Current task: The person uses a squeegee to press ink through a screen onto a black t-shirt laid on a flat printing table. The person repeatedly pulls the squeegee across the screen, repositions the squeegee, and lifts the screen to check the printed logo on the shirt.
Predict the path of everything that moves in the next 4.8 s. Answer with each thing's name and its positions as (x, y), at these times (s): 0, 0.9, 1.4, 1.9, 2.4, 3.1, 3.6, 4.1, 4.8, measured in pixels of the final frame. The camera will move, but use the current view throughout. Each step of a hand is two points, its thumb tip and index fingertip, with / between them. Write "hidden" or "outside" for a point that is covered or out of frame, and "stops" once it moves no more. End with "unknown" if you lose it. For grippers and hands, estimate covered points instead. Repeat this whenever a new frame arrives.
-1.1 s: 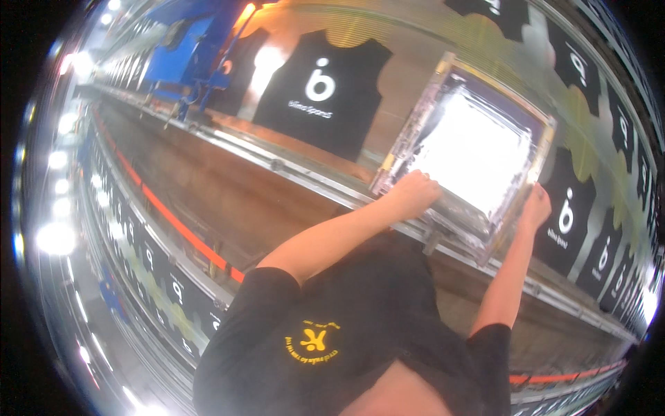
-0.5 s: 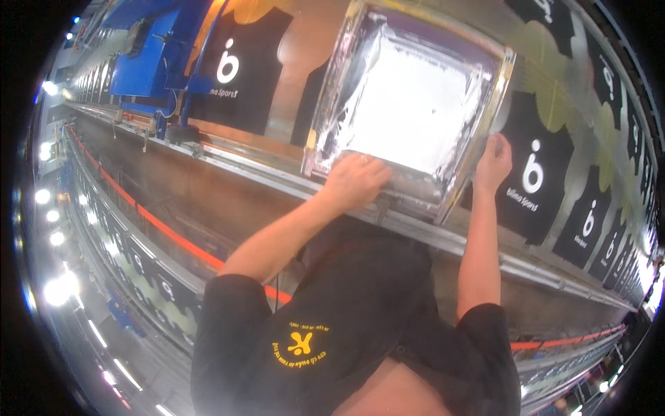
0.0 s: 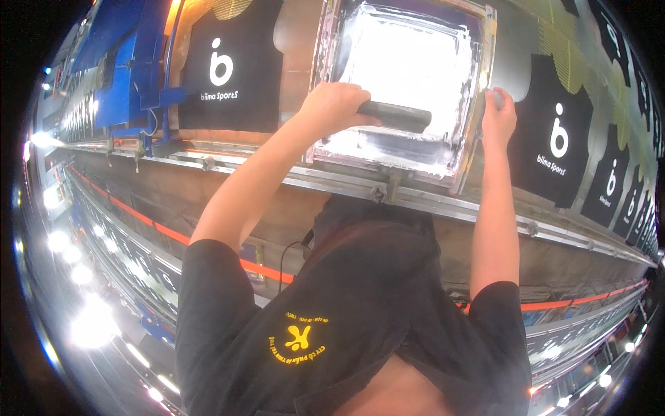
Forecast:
dark-handled squeegee: (382, 113) (431, 18) (419, 13) (399, 131) (403, 144) (409, 83) (420, 16) (400, 111) (424, 39)
left hand: (376, 123)/(353, 107) (421, 26)/(409, 11) (405, 25)/(381, 14) (379, 134)/(366, 123) (379, 147)/(365, 130) (394, 92)/(374, 77) (404, 35)/(380, 18) (386, 117)/(364, 102) (405, 51)/(396, 28)
right hand: (488, 91)/(494, 88) (484, 99)/(493, 98) (434, 31)/(452, 20) (422, 142)/(431, 134) (423, 158)/(437, 149) (425, 99)/(444, 94) (432, 36)/(450, 27) (413, 124)/(437, 119) (511, 98)/(513, 104)

